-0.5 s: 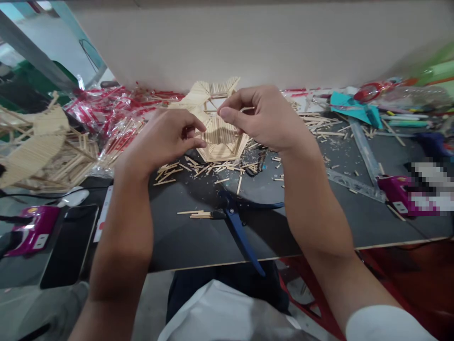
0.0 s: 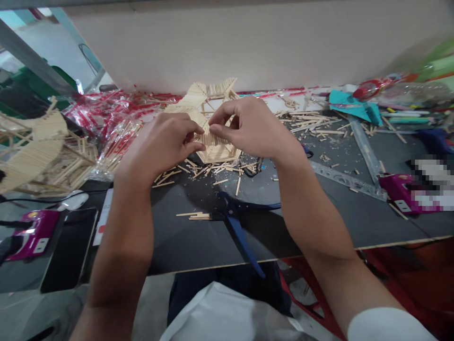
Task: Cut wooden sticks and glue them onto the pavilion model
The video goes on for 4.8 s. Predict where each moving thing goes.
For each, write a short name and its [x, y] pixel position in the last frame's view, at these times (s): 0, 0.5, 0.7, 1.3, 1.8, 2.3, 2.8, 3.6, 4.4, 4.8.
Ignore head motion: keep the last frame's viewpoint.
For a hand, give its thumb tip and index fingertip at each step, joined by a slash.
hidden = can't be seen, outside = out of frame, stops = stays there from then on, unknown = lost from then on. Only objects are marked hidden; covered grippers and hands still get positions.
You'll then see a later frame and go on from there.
blue pipe cutter: [232, 211] [232, 211] [232, 211] [232, 211] [232, 211] [241, 213] [236, 199] [228, 190] [240, 193] [275, 199]
short wooden stick: [206, 128] [207, 130] [208, 130] [209, 170] [212, 182] [209, 176] [213, 177] stops
left hand: [205, 144]/[204, 136] [201, 146]/[204, 140] [201, 145]/[203, 139] [205, 174]/[204, 165] [208, 186]/[212, 185] [205, 180]/[210, 179] [211, 181]/[213, 179] [210, 181]/[212, 183] [207, 178]/[211, 178] [209, 180]/[214, 178]
right hand: [208, 130]/[213, 134] [210, 133]/[217, 134] [208, 135]/[218, 132] [200, 185]/[211, 192] [217, 184]/[216, 189] [250, 230]/[250, 204] [236, 207]/[233, 214] [226, 200]/[229, 212] [238, 208]/[245, 217] [270, 209]/[290, 197]

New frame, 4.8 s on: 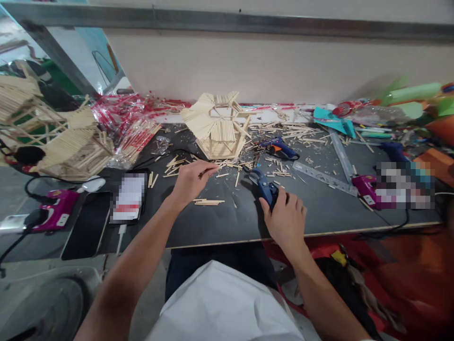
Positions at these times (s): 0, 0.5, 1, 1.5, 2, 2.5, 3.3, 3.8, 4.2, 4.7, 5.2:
blue hot glue gun: [279, 148] [279, 148] [279, 148] [279, 148] [279, 148] [279, 148] [279, 148] [279, 148] [279, 148] [278, 144] [292, 130]
short wooden stick: [217, 169] [227, 178] [226, 175] [224, 173] [211, 133] [209, 140] [208, 135] [208, 134] [206, 137] hidden hidden
left hand: [215, 169]/[219, 168] [223, 179]/[227, 178] [216, 176]/[226, 178] [217, 175]/[224, 175] [216, 173]/[218, 173] [215, 172]/[217, 172] [204, 141]/[208, 137] [205, 140]/[210, 138] [204, 143]/[212, 139] [221, 170]/[225, 166] [219, 168]/[223, 164]
right hand: [264, 198]/[280, 189] [237, 191]/[235, 180] [226, 182]/[227, 175] [223, 181]/[227, 173] [212, 140]/[213, 130] [213, 140]/[208, 136] [214, 139]/[209, 134] [249, 122]/[250, 109] [287, 141]/[294, 139] [275, 150]/[280, 145] [283, 140]/[290, 137]

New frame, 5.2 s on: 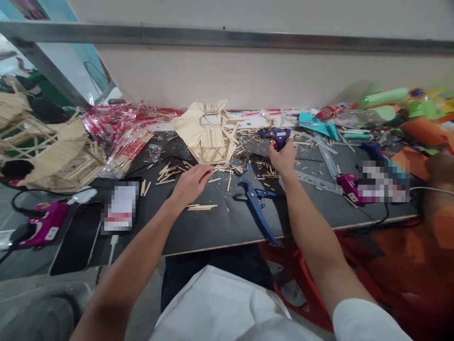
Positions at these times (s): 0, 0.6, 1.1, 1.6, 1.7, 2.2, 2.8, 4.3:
blue hot glue gun: [278, 135] [276, 135] [273, 135] [274, 135] [273, 136] [271, 136] [270, 136] [219, 113]
right hand: [271, 145]/[277, 142] [269, 144]/[275, 144] [267, 144]/[274, 144] [266, 144]/[274, 144] [266, 144]/[274, 144] [264, 146]/[272, 145] [264, 147]/[272, 146] [226, 124]/[228, 120]

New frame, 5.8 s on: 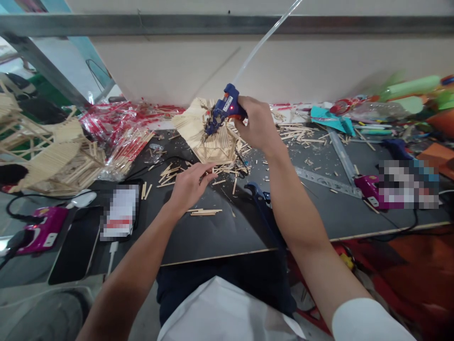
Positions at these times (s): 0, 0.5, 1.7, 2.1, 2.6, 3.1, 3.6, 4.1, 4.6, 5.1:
blue hot glue gun: [224, 108] [225, 107] [225, 103] [224, 103] [226, 101] [273, 87] [294, 109] [292, 111] [289, 121] [285, 130]
short wooden stick: [213, 170] [215, 172] [214, 171] [199, 157] [199, 132] [206, 137] [205, 140] stops
left hand: [215, 175]/[216, 166] [217, 176]/[219, 168] [217, 175]/[218, 166] [201, 162]/[201, 150] [201, 137]/[201, 131] [205, 142]/[205, 136] [205, 144]/[206, 138] [207, 148]/[205, 138] [203, 148]/[204, 141] [201, 148]/[204, 142]
right hand: [231, 119]/[229, 110] [232, 116]/[227, 106] [237, 113]/[227, 99] [236, 111]/[226, 99] [235, 110]/[229, 94] [268, 101]/[270, 96] [288, 124]/[294, 122] [286, 126]/[293, 125] [284, 134]/[290, 134] [281, 142]/[286, 141]

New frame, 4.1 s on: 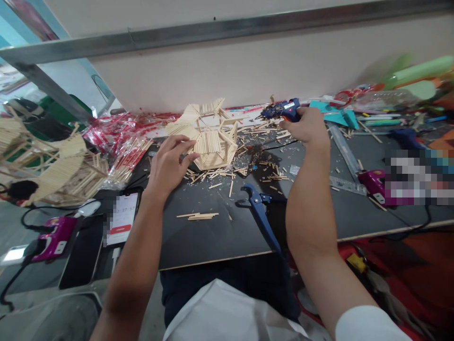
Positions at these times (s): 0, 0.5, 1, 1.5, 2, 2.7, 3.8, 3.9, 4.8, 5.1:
blue hot glue gun: [284, 111] [283, 120] [280, 129] [275, 142] [276, 146] [272, 146] [280, 153] stops
short wooden stick: [231, 189] [231, 189] [231, 189] [231, 189] [231, 189] [231, 189] [231, 189] [232, 190] [214, 182] [208, 185]
left hand: [199, 154]/[197, 145] [195, 155]/[196, 148] [192, 154]/[196, 148] [193, 155]/[196, 148] [189, 160]/[190, 158] [176, 177]/[181, 184] [193, 180]/[193, 183] [192, 180]/[193, 182] [215, 190]/[214, 184] [208, 193]/[209, 188]
right hand: [281, 126]/[287, 124] [280, 133]/[285, 134] [277, 142]/[282, 141] [272, 148]/[279, 146] [286, 144]/[282, 142] [275, 143]/[272, 140] [238, 181]/[231, 184] [236, 184]/[230, 186] [213, 188]/[218, 186] [221, 183]/[222, 183]

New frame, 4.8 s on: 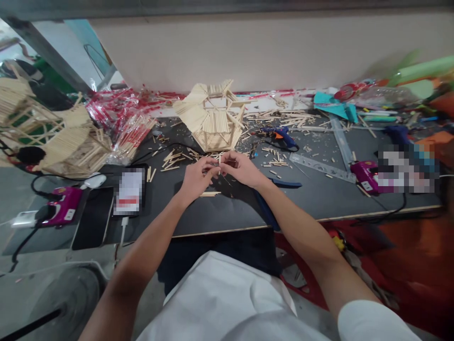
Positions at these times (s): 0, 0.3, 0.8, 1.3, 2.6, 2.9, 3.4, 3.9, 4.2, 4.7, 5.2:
short wooden stick: [219, 161] [213, 165] [211, 172] stops
short wooden stick: [219, 167] [219, 167] [219, 167] [217, 165] [200, 129] stops
left hand: [220, 169]/[218, 164] [212, 172]/[212, 167] [202, 170]/[205, 173] [213, 168]/[213, 163] [200, 136]/[198, 144] [201, 135]/[200, 142] [201, 136]/[201, 135] stops
right hand: [218, 166]/[222, 165] [225, 163]/[226, 164] [230, 164]/[227, 165] [222, 163]/[220, 165] [203, 123]/[201, 125] [204, 125]/[202, 126] [205, 126]/[203, 126] stops

